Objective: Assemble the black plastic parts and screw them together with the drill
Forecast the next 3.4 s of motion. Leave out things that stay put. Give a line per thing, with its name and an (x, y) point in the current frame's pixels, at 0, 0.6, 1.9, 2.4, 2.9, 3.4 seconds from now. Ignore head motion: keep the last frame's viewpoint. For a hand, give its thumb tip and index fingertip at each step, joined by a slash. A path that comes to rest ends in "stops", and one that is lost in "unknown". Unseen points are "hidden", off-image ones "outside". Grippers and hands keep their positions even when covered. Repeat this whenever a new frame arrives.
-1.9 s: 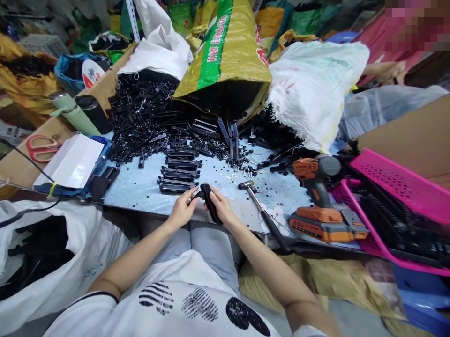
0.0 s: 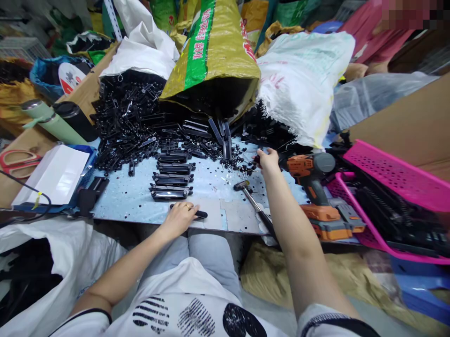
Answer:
narrow black plastic strip: hidden (221, 226) (222, 220) (231, 221) (220, 215) (215, 219)
left hand: (196, 214)/(201, 205) (203, 208)/(206, 198) (219, 169)/(222, 166) (210, 173)/(211, 174) (177, 206)/(180, 208) (204, 226)/(208, 212)

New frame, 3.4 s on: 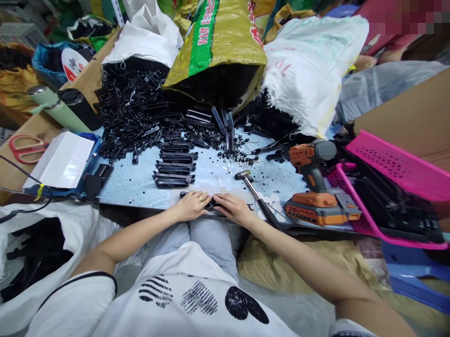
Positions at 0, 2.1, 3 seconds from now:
orange and grey cordless drill: (316, 183) (214, 123) (191, 134)
left hand: (206, 211)/(210, 197) (202, 163)/(192, 151) (201, 168)/(190, 155)
right hand: (217, 206)/(212, 199) (193, 129)/(191, 125) (171, 146)/(175, 143)

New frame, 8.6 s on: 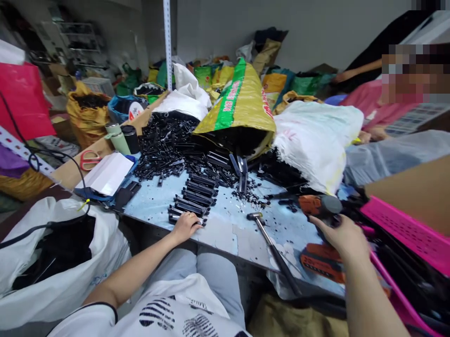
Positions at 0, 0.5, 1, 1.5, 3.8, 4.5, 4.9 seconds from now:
orange and grey cordless drill: (329, 230) (312, 232) stops
small hammer with black grip: (272, 248) (272, 248) (272, 248) (272, 248) (272, 248) (267, 240) (266, 240)
black plastic channel piece: (187, 221) (186, 221) (174, 204) (177, 211) (186, 224) (202, 222) (203, 222)
narrow black plastic strip: hidden hidden hidden hidden (205, 241) (230, 229) (230, 229)
left hand: (201, 225)/(200, 223) (177, 221)/(179, 216) (175, 196)/(176, 196) (177, 196)/(180, 209) (180, 210)/(181, 212) (199, 229)/(201, 217) (200, 227)/(207, 222)
right hand: (316, 215)/(335, 214) (189, 214)/(191, 209) (178, 199)/(178, 203) (181, 229)/(179, 221) (203, 247)/(213, 248) (255, 230)/(264, 230) (256, 230)/(262, 229)

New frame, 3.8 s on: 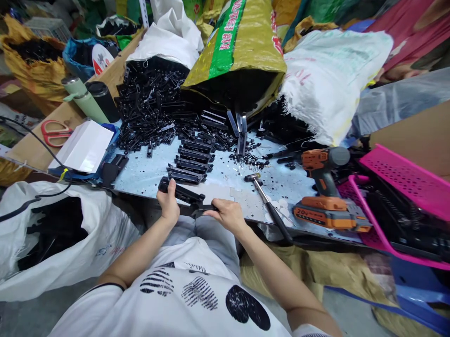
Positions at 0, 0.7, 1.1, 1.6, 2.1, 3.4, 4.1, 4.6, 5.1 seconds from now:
small hammer with black grip: (269, 204) (267, 198) (267, 198) (267, 201) (267, 201) (267, 201) (267, 201) (266, 202) (246, 205)
black plastic channel piece: (183, 193) (199, 189) (201, 189) (205, 192) (205, 197) (202, 202) (210, 202) (202, 189) (202, 190)
narrow black plastic strip: (204, 208) (229, 192) (229, 192) (226, 176) (219, 159) (222, 168) (227, 170) (226, 190) (226, 190)
left hand: (173, 179)/(175, 181) (197, 196)/(197, 184) (197, 194)/(205, 188) (204, 198)/(206, 191) (204, 190)/(207, 178) (203, 190)/(207, 182) (214, 194)/(215, 184) (202, 193)/(207, 187) (201, 192)/(205, 186)
right hand: (202, 213)/(212, 212) (255, 190)/(263, 188) (256, 190)/(261, 188) (213, 181)/(217, 186) (220, 181)/(220, 183) (213, 192)/(218, 191) (223, 188)/(223, 195) (265, 198)/(270, 201) (244, 203)/(246, 210)

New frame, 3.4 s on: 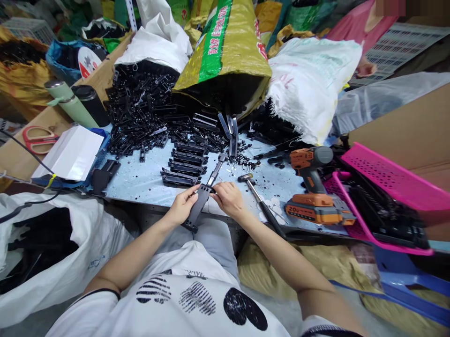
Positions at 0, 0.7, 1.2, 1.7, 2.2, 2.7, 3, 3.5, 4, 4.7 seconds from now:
small hammer with black grip: (262, 202) (262, 202) (260, 202) (241, 206) (255, 189) stops
black plastic channel piece: (198, 206) (206, 205) (197, 192) (197, 193) (190, 201) (198, 237) (180, 197) (182, 197) hidden hidden
narrow black plastic strip: (217, 170) (222, 173) (221, 192) (221, 192) (212, 209) hidden hidden hidden hidden hidden
left hand: (198, 193)/(202, 185) (210, 197)/(210, 187) (198, 196)/(202, 189) (196, 195)/(200, 189) (191, 201)/(181, 203) (193, 266)/(207, 224) (188, 208)/(184, 191) (186, 188)/(181, 181) (184, 176)/(180, 171) (182, 173)/(183, 173)
right hand: (208, 195)/(213, 194) (218, 190)/(218, 197) (258, 198)/(264, 201) (239, 205)/(242, 212) (217, 216)/(227, 211) (203, 215)/(182, 203) (187, 186)/(189, 175) (191, 184)/(196, 181) (188, 188)/(191, 200) (187, 195)/(188, 204)

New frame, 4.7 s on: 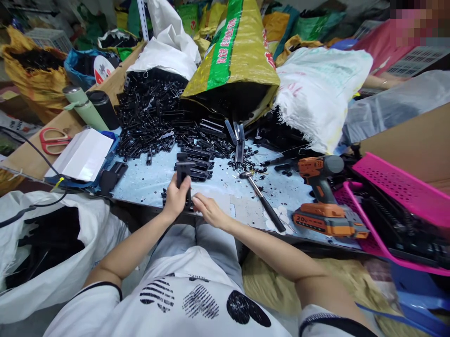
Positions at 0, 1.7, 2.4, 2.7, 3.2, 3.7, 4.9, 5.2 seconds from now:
black plastic bracket: (184, 183) (180, 199) hidden hidden hidden hidden hidden hidden
bunch of black plastic brackets: (195, 164) (190, 177) (182, 205) (181, 223) (46, 251) hidden hidden hidden
long black plastic pieces: hidden hidden hidden hidden hidden hidden (236, 126) (232, 152)
left hand: (189, 178)/(189, 178) (182, 205)/(184, 214) (171, 209)/(172, 208) (163, 219)/(167, 213) outside/(38, 239) unknown
right hand: (192, 200)/(193, 209) (195, 170)/(196, 170) (183, 189)/(181, 176) (182, 206)/(182, 188) (47, 246)/(47, 205) (81, 238)/(77, 226) (229, 128)/(231, 127) (234, 145)/(229, 150)

